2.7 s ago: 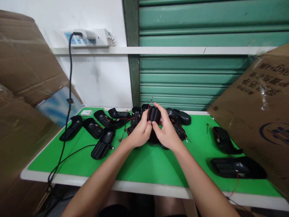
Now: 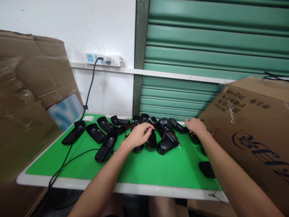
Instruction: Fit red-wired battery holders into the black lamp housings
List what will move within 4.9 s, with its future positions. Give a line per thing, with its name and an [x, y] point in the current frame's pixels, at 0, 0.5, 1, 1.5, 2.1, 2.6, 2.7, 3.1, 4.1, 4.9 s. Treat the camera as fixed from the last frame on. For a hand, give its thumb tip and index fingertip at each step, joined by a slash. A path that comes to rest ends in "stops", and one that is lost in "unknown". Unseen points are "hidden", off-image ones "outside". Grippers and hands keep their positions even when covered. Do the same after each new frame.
black lamp housing with red wires: [164, 127] [169, 120] [164, 130] [156, 128] [153, 124] [151, 125] [151, 125] [151, 125] [152, 124] [153, 124]
left hand: [151, 129]/[154, 130] [150, 129]/[154, 129] [150, 121]/[149, 114] [153, 127]/[156, 128] [151, 122]/[154, 120] [150, 122]/[148, 115] [150, 122]/[149, 115] [151, 123]/[151, 116] [150, 125]/[152, 117] [149, 124]/[153, 119]
right hand: [182, 120]/[184, 124] [167, 122]/[166, 118] [157, 119]/[156, 134] [158, 122]/[158, 124] [158, 120]/[159, 121] [154, 125]/[152, 124] [153, 126]/[151, 122] [154, 127]/[157, 116] [154, 127]/[154, 126] [154, 128]/[158, 123]

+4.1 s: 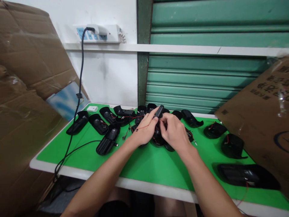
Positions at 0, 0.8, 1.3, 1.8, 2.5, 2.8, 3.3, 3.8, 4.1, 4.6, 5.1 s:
black lamp housing with red wires: [158, 116] [159, 116] [159, 116] [160, 116] [162, 115] [163, 116] [163, 117] [163, 117] [159, 113] [212, 108] [207, 124]
left hand: [157, 117]/[159, 107] [156, 115]/[160, 109] [156, 115]/[161, 110] [157, 116]/[163, 113] [159, 120]/[160, 115] [159, 122]/[161, 118] [160, 123]/[161, 121] [159, 121]/[160, 118] [159, 119]/[157, 107] [166, 128]/[164, 113] [164, 125]/[164, 116]
right hand: [162, 120]/[161, 119] [161, 121]/[167, 115] [161, 120]/[166, 118] [161, 121]/[165, 119] [161, 122]/[164, 103] [161, 124]/[164, 107] [160, 125]/[164, 109] [159, 124]/[164, 106] [159, 120]/[158, 111] [217, 104]/[228, 100] [209, 116]/[211, 113]

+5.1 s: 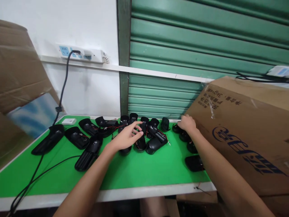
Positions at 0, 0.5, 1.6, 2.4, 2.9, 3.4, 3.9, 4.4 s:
black lamp housing with red wires: [165, 125] [165, 125] [137, 129] [138, 134] [134, 130] [135, 131] [135, 131] [135, 135]
black lamp housing with red wires: [177, 128] hidden [167, 122] stops
left hand: [144, 132]/[144, 124] [144, 130]/[145, 129] [139, 125]/[140, 124] [140, 124]/[148, 128] [136, 123]/[144, 127] [136, 124]/[142, 129] [137, 124]/[142, 131] [140, 128]/[142, 137]
right hand: [178, 121]/[179, 119] [168, 127]/[165, 126] [161, 134]/[166, 137] [167, 121]/[168, 119] [156, 117]/[157, 115] [157, 120]/[158, 119] [157, 121]/[157, 120] [145, 132]/[141, 123]

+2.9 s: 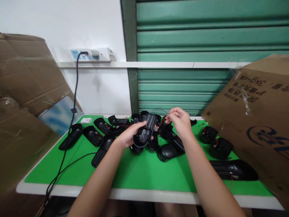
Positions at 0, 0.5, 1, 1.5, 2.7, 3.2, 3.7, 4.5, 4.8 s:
black lamp housing with red wires: [144, 131] [147, 132] [147, 132] [146, 137] [136, 142] [134, 144] [132, 145] [129, 148] [136, 139]
left hand: [147, 122]/[155, 126] [147, 123]/[154, 129] [148, 123]/[154, 130] [151, 128]/[154, 138] [147, 124]/[148, 141] [147, 124]/[149, 141] [146, 123]/[147, 142] [146, 123]/[153, 139] [142, 121]/[153, 130]
right hand: [169, 115]/[171, 114] [171, 119]/[172, 117] [171, 120]/[171, 119] [157, 132]/[152, 122] [146, 138]/[142, 134] [146, 139]/[142, 134] [146, 138]/[143, 138] [144, 139]/[142, 140] [147, 138]/[140, 136]

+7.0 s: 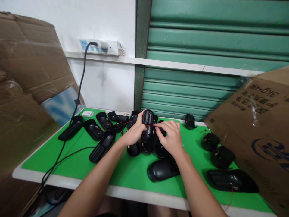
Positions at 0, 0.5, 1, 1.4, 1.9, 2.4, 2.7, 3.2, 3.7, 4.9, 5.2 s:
black lamp housing with red wires: [148, 125] [150, 128] [150, 126] [147, 128] [147, 130] [147, 130] [147, 130] [148, 130] [154, 124] [165, 125] [166, 124]
left hand: [147, 127]/[146, 110] [155, 134]/[153, 114] [151, 133]/[151, 113] [149, 129]/[150, 112] [151, 131]/[153, 114] [152, 131]/[152, 115] [152, 131]/[150, 115] [150, 131]/[152, 115] [151, 130]/[157, 118] [154, 129]/[157, 124] [156, 129]/[155, 118]
right hand: [157, 128]/[155, 128] [157, 123]/[159, 123] [157, 124]/[155, 120] [154, 129]/[151, 126] [154, 130]/[155, 123] [154, 130]/[159, 124] [154, 130]/[156, 127] [153, 132]/[152, 133] [158, 127]/[164, 116] [154, 131]/[157, 115] [156, 129]/[158, 115]

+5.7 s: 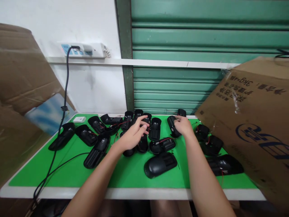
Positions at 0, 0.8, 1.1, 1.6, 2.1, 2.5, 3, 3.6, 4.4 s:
black lamp housing with red wires: [173, 126] [181, 131] stops
black lamp housing with red wires: [162, 145] [163, 146] [164, 141] [153, 122] [150, 119] [154, 119] [148, 126] [145, 126] [145, 125]
left hand: [146, 123]/[147, 116] [154, 156]/[154, 154] [156, 147]/[157, 145] [147, 129]/[147, 129] [145, 127]/[147, 126] [150, 131]/[152, 129] [143, 120]/[142, 112] [149, 124]/[149, 119] [142, 121]/[146, 117]
right hand: [174, 120]/[173, 117] [172, 121]/[165, 115] [176, 117]/[174, 109] [185, 119]/[184, 107] [180, 120]/[181, 104] [160, 118]/[162, 111] [152, 124]/[151, 117] [148, 122]/[151, 123] [146, 127]/[143, 126]

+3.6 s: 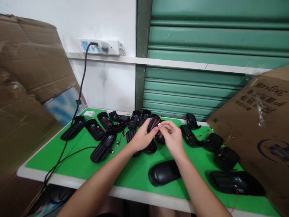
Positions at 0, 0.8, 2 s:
left hand: [158, 126]/[158, 121] [151, 122]/[155, 118] [151, 124]/[155, 119]
right hand: [157, 124]/[160, 125] [154, 128]/[152, 127] [153, 132]/[154, 124]

